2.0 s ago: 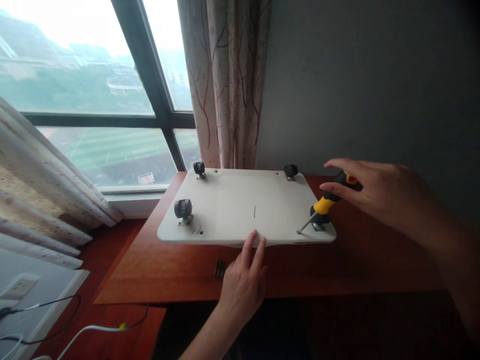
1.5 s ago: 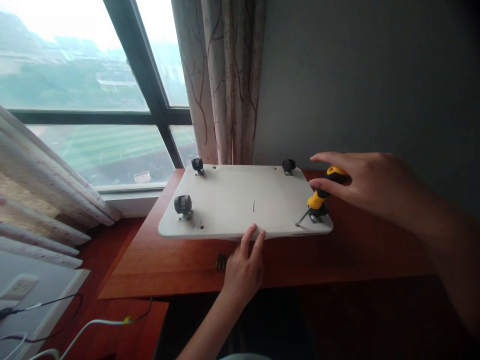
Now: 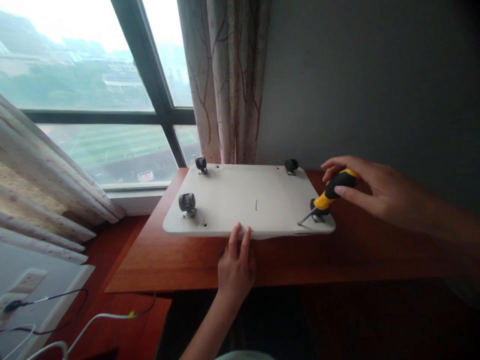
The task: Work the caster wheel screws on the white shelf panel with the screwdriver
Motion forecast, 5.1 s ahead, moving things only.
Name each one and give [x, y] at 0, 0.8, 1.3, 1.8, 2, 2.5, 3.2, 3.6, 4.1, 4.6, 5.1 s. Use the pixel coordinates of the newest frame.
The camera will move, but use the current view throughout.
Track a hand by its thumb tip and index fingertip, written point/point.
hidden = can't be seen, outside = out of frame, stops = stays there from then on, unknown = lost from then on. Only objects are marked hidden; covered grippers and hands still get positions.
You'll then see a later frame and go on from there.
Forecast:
yellow and black screwdriver: [328, 196] [327, 195] [329, 196] [345, 192] [342, 199] [338, 205] [337, 205] [337, 205] [334, 221] [319, 235] [318, 236]
left hand: [247, 251]/[248, 229] [246, 251]/[249, 229] [247, 252]/[248, 229] [227, 262]/[236, 250] [220, 266]/[228, 262] [221, 267]/[229, 267] [225, 266]/[231, 266] [230, 267]/[239, 264] [243, 257]/[247, 254] [249, 262]/[252, 262] [249, 262]/[251, 262]
right hand: [334, 187]/[321, 171] [329, 187]/[314, 162] [332, 188]/[323, 170] [355, 185]/[348, 165] [350, 193]/[345, 174] [348, 202]/[343, 186] [349, 202]/[343, 184] [350, 205]/[344, 188] [349, 224]/[343, 204] [338, 237]/[332, 217] [337, 237]/[330, 216]

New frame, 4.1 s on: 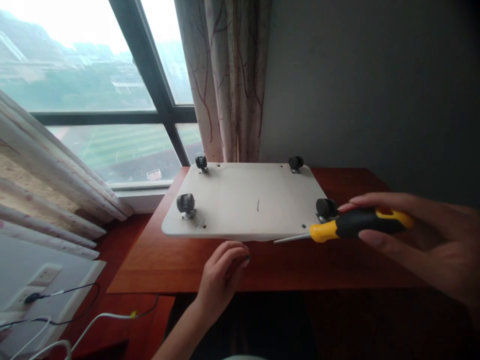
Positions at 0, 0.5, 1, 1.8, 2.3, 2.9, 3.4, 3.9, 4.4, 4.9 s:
yellow and black screwdriver: [341, 227] [325, 243] [323, 244] [326, 246] [335, 166] [295, 126] [292, 134] [292, 135] [292, 138] [295, 139]
dark metal screw: [246, 260] [250, 263] [251, 265] [253, 267] [273, 204] [285, 159] [284, 162] stops
left hand: [242, 261]/[247, 258] [249, 267]/[252, 267] [249, 267]/[251, 268] [253, 270]/[254, 269] [277, 206]/[275, 204] [284, 160]/[286, 159] [281, 164]/[284, 163] [262, 189]/[262, 183] [209, 249]/[221, 231] [211, 250]/[219, 232]
right hand: [359, 231]/[352, 208] [347, 247]/[339, 224] [345, 246]/[337, 222] [348, 247]/[338, 225] [347, 160]/[348, 136] [291, 122]/[290, 114] [287, 127]/[287, 122] [283, 123]/[292, 123] [288, 124]/[288, 124] [290, 125]/[290, 122]

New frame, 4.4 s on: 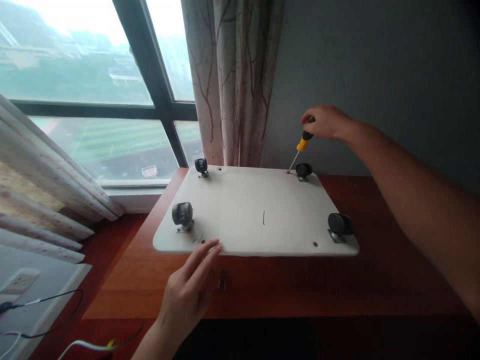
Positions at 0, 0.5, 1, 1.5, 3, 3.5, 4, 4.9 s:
right hand: [300, 128]/[299, 127] [301, 129]/[301, 126] [304, 130]/[303, 126] [302, 131]/[308, 126] [305, 132]/[302, 128] [293, 135]/[294, 122] [302, 133]/[305, 128] [301, 132]/[301, 123]

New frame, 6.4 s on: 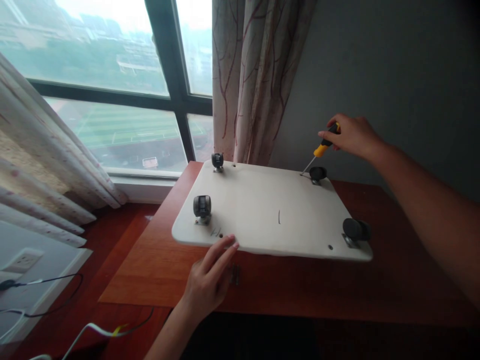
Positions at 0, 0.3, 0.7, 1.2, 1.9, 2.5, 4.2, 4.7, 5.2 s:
yellow and black screwdriver: [323, 148] [321, 149] [322, 148] [331, 142] [211, 255] [199, 265] hidden hidden [186, 209]
dark metal screw: [238, 275] [238, 275] [238, 275] [238, 275] [238, 272] [238, 269] [223, 235] [232, 236] [244, 237]
left hand: [222, 265]/[237, 247] [222, 265]/[236, 246] [223, 264]/[237, 247] [220, 265]/[232, 250] [212, 265]/[201, 229] [198, 265]/[187, 235] unknown
right hand: [317, 132]/[329, 129] [320, 139]/[323, 130] [321, 140]/[326, 128] [334, 125]/[343, 107] [240, 290]/[235, 274] [241, 288]/[235, 291] [256, 243]/[248, 240] [296, 279]/[301, 252] [296, 277]/[302, 250]

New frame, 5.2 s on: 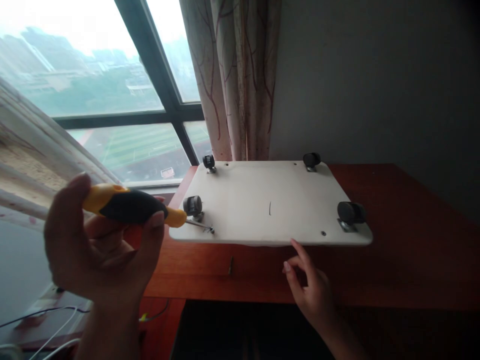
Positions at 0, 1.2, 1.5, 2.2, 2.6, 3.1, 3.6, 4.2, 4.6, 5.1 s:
yellow and black screwdriver: [150, 211] [151, 211] [152, 211] [167, 199] [188, 189] [183, 189] [183, 188] [184, 191] [185, 191] [190, 193]
left hand: [179, 223]/[80, 179] [179, 223]/[81, 178] [176, 217]/[88, 176] [178, 205]/[138, 154] [205, 185]/[172, 142] [196, 192]/[169, 137] [185, 181]/[164, 139] [195, 186]/[170, 148] [190, 187]/[175, 145] [199, 191]/[182, 149]
right hand: [289, 266]/[292, 240] [289, 267]/[291, 240] [289, 268]/[291, 241] [291, 264]/[291, 239] [295, 259]/[300, 235] stops

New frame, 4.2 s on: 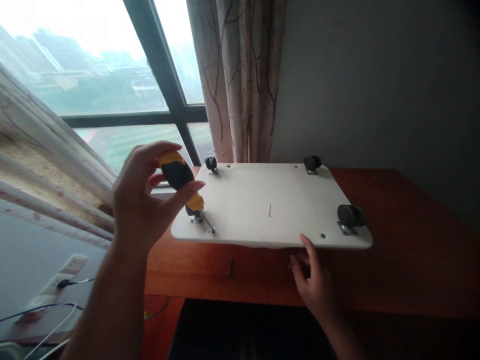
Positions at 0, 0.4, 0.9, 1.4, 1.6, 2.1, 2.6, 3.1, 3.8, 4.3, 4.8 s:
left hand: [198, 186]/[176, 148] [194, 186]/[182, 146] [203, 190]/[188, 150] [197, 189]/[184, 152] [199, 180]/[179, 146] [176, 175]/[158, 143] [179, 182]/[164, 150] [183, 186]/[163, 152] [182, 185]/[163, 149] [164, 176]/[169, 154] [179, 183]/[166, 157]

